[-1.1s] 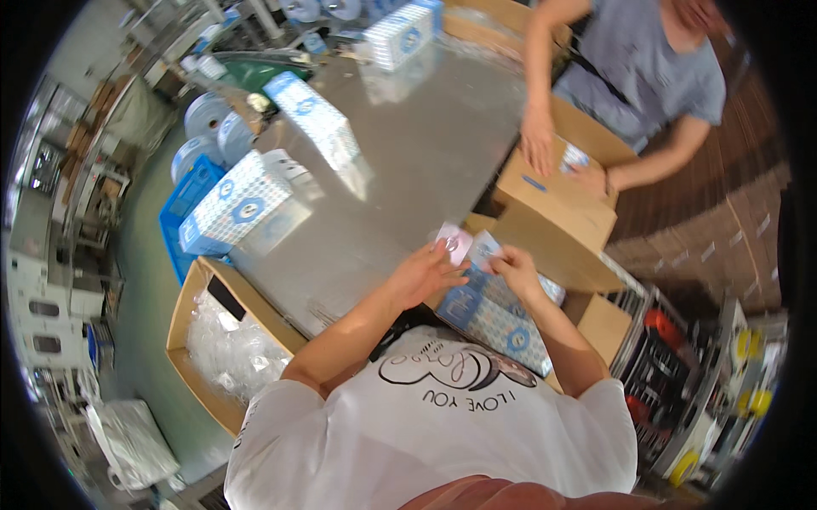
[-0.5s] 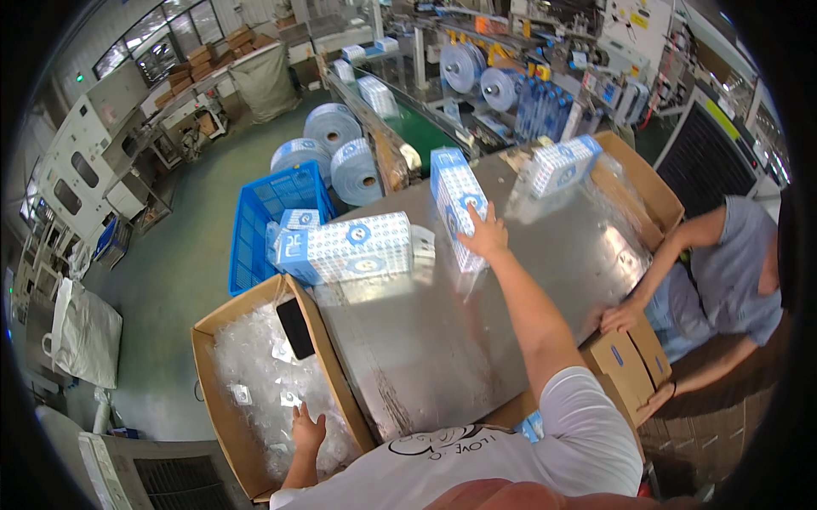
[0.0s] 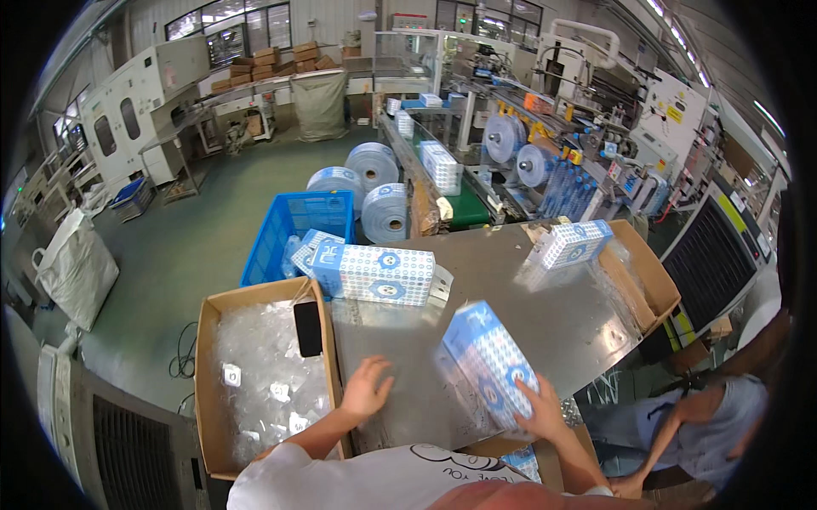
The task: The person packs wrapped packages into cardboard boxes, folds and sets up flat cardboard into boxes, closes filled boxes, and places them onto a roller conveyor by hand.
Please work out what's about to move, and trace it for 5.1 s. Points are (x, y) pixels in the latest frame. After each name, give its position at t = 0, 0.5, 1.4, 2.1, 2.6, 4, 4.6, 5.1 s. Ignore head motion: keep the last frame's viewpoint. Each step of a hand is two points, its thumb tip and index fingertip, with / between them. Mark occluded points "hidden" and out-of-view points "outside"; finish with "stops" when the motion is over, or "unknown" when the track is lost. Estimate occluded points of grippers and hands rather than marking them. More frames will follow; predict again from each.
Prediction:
blue and white wrapped tissue package: (492, 363) (423, 371) (411, 357) (603, 456) hidden hidden hidden hidden
blue and white wrapped tissue package: (440, 167) (440, 167) (483, 329) (667, 498) (551, 491) outside hidden hidden
brown cardboard box with blue logos: (536, 459) (536, 459) (536, 459) (536, 459) (536, 459) outside outside hidden
left hand: (387, 380)/(385, 364) (416, 385)/(446, 350) (398, 384)/(423, 348) (542, 457)/(562, 427) (509, 483)/(536, 479) (528, 509)/(539, 493) (543, 504)/(561, 483) outside
right hand: (516, 411)/(517, 379) (463, 362)/(463, 343) (495, 373)/(511, 332) outside/(671, 500) (538, 475)/(557, 459) outside outside unknown

